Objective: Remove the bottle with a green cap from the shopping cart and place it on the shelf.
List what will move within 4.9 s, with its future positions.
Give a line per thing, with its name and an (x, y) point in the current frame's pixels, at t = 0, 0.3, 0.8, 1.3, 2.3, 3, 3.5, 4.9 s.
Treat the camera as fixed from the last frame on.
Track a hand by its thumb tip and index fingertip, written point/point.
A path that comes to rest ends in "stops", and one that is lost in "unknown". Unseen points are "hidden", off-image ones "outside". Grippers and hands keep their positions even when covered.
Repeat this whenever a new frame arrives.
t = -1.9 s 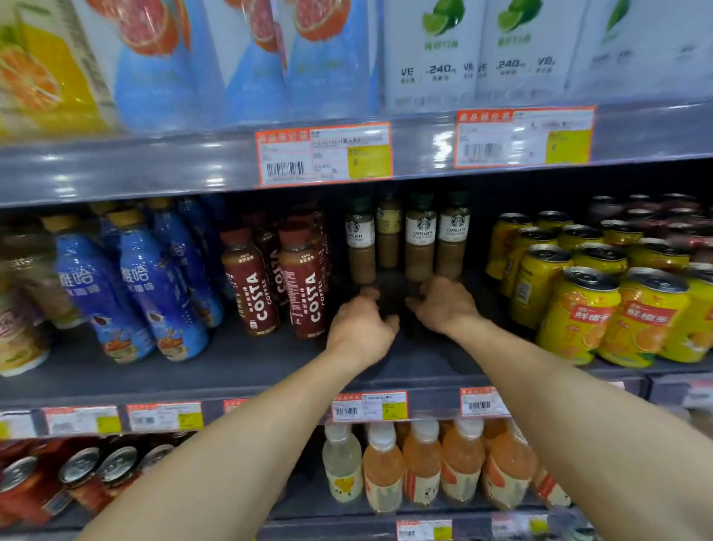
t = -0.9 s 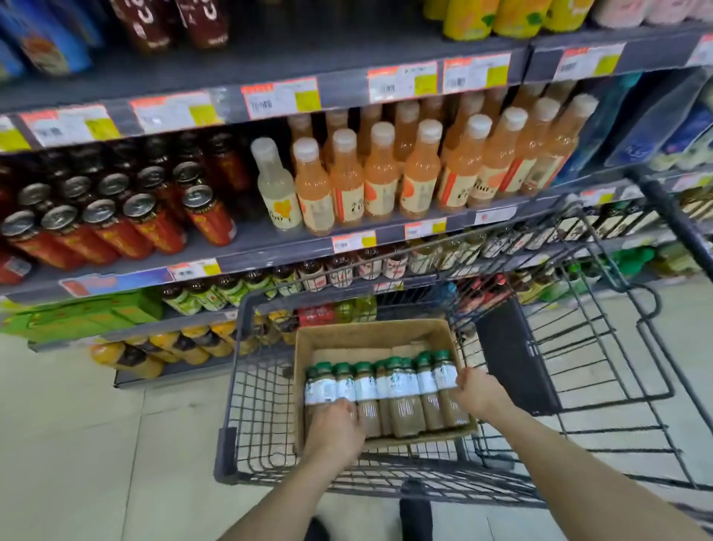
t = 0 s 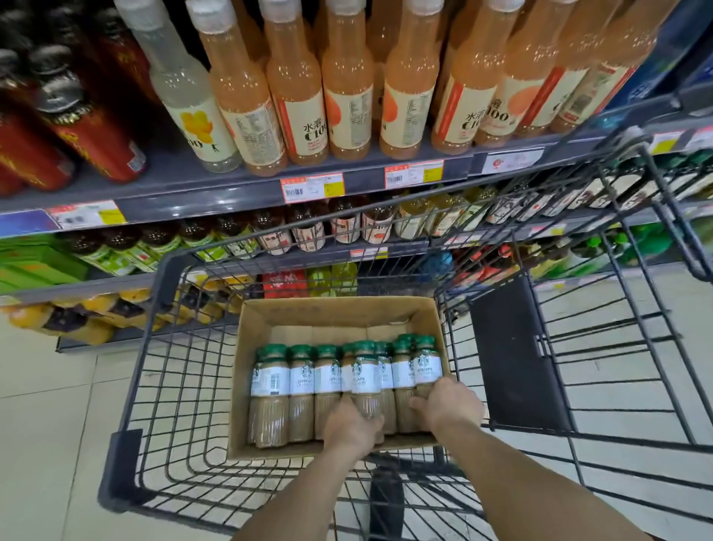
green-capped Starbucks coffee bottle: (367, 388) (354, 385) (203, 309) hidden outside outside outside outside
green-capped Starbucks coffee bottle: (427, 374) (427, 376) (379, 331) hidden outside outside outside outside
left hand: (381, 411)/(349, 396) (370, 418)/(332, 391) (258, 357)/(231, 310) unknown
right hand: (410, 396)/(441, 391) (405, 393)/(428, 405) (367, 360)/(411, 345) outside outside outside outside outside

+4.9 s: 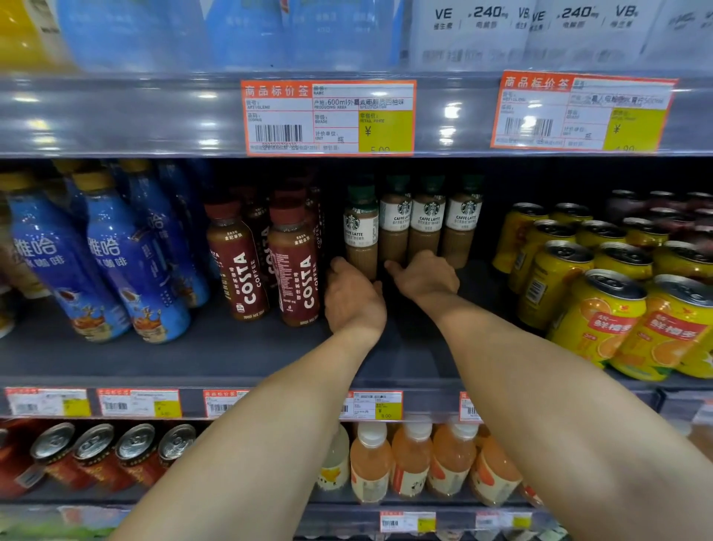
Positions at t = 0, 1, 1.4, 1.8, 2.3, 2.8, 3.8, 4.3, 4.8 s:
green-capped Starbucks coffee bottle: hidden outside outside outside outside outside (380, 424) (390, 282) (390, 280)
green-capped Starbucks coffee bottle: hidden outside outside outside outside outside (494, 416) (442, 256) (436, 234)
left hand: (376, 282)/(339, 265) outside outside outside outside outside (410, 493)/(365, 427) (409, 336)/(373, 309) (404, 337)/(365, 309)
right hand: (388, 261)/(411, 270) outside outside outside outside outside (462, 477)/(498, 432) (424, 297)/(453, 277) (415, 272)/(448, 265)

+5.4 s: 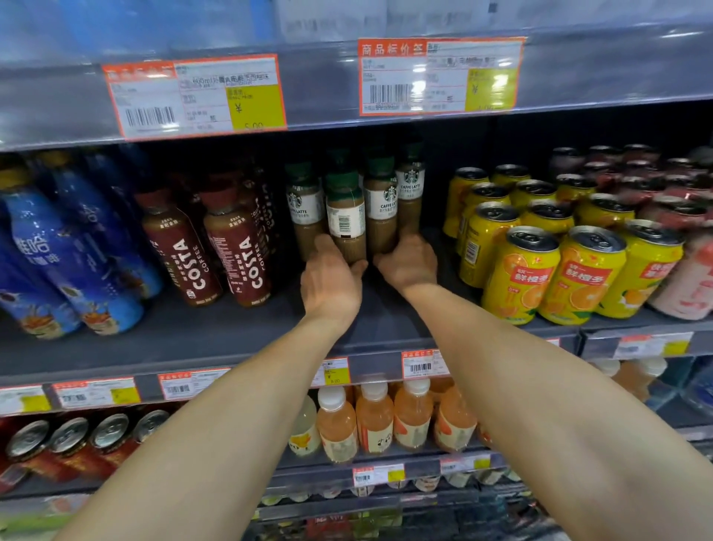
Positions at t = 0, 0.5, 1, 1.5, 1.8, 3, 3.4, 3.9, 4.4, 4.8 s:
green-capped Starbucks coffee bottle: hidden hidden hidden outside outside outside outside outside (320, 423) (321, 259)
green-capped Starbucks coffee bottle: hidden hidden hidden outside outside outside outside outside (410, 437) (425, 238)
left hand: (362, 261)/(332, 250) (358, 247)/(341, 244) (360, 286)/(352, 281) outside outside outside outside outside (337, 523)/(308, 448) (340, 319)/(310, 278)
right hand: (376, 256)/(392, 242) (379, 255)/(393, 244) (374, 259)/(395, 242) (390, 368)/(405, 328) outside outside outside outside (367, 491)/(417, 440) (399, 270)/(432, 252)

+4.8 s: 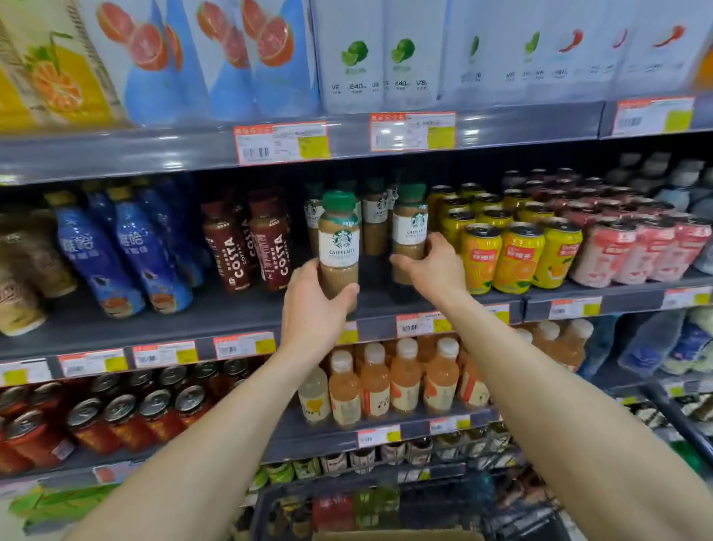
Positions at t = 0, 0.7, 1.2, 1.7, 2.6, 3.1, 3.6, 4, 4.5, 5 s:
green-capped Starbucks coffee bottle: (339, 245) (332, 247) (323, 236) (316, 231) stops
green-capped Starbucks coffee bottle: (409, 232) (401, 217) stops
green-capped Starbucks coffee bottle: outside outside outside outside outside outside outside outside outside (362, 527)
green-capped Starbucks coffee bottle: outside outside outside outside outside outside outside outside outside (409, 534)
left hand: (355, 282)/(332, 258) (348, 276)/(324, 264) (334, 264)/(315, 259) (324, 260)/(305, 247) (341, 392)/(340, 372) outside outside outside outside outside/(360, 535)
right hand: (392, 254)/(415, 243) (401, 247)/(415, 240) (397, 247)/(412, 238) (396, 253)/(412, 244) (396, 323)/(401, 298) outside outside outside outside outside

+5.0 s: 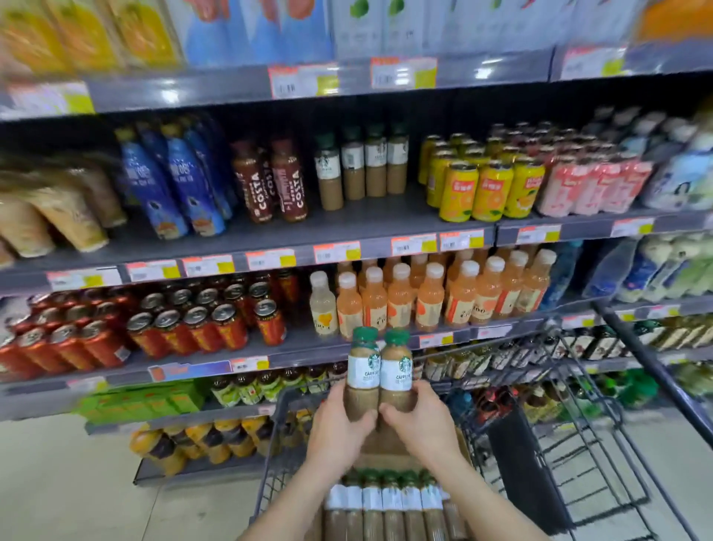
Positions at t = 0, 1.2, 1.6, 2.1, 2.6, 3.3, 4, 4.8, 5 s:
green-capped Starbucks coffee bottle: (363, 376) (317, 258) (318, 241) (327, 228) (341, 190) (380, 171) (379, 168) stops
green-capped Starbucks coffee bottle: (397, 376) (357, 172) (353, 173) (354, 169) stops
left hand: (377, 413)/(362, 380) (331, 283)/(307, 258) (332, 265)/(306, 244) (341, 255)/(320, 232) (354, 220)/(332, 195) (345, 238)/(325, 222) (331, 248)/(327, 230) (337, 320)/(332, 296) (328, 413)/(324, 390)
right hand: (381, 408)/(398, 390) (348, 190)/(364, 180) (345, 197)/(360, 191) (348, 196)/(365, 193) (367, 172)/(362, 185) (374, 183)/(383, 174) (371, 179)/(384, 175) (393, 238)/(400, 226) (403, 330)/(411, 318)

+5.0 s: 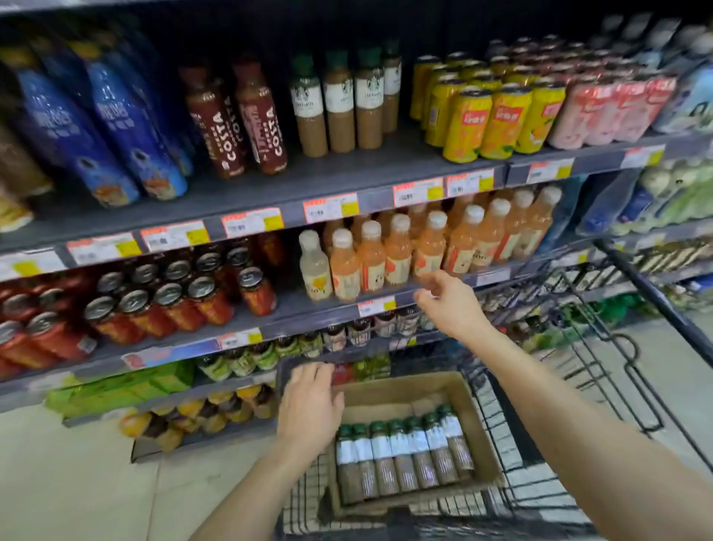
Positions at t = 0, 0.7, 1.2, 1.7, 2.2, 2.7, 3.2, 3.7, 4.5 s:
green-capped Starbucks coffee bottle: (383, 458) (383, 458) (383, 458) (386, 448) (385, 453) (386, 454) (391, 451) (404, 438) (363, 349)
green-capped Starbucks coffee bottle: (455, 440) (455, 440) (452, 429) (454, 431) (453, 435) (456, 435) (455, 438) (448, 412) (433, 332)
left hand: (343, 388)/(334, 363) (378, 476)/(370, 475) (394, 468)/(383, 451) (385, 461)/(372, 440) (387, 444)/(368, 437) (390, 432)/(379, 443) (398, 430)/(373, 425) (415, 429)/(390, 416) (381, 331)/(350, 310)
right hand: (416, 291)/(421, 277) (458, 450)/(466, 452) (453, 450)/(459, 453) (452, 456)/(467, 439) (451, 446)/(464, 436) (439, 409)/(445, 414) (439, 417)/(451, 417) (438, 405)/(444, 394) (424, 310)/(436, 292)

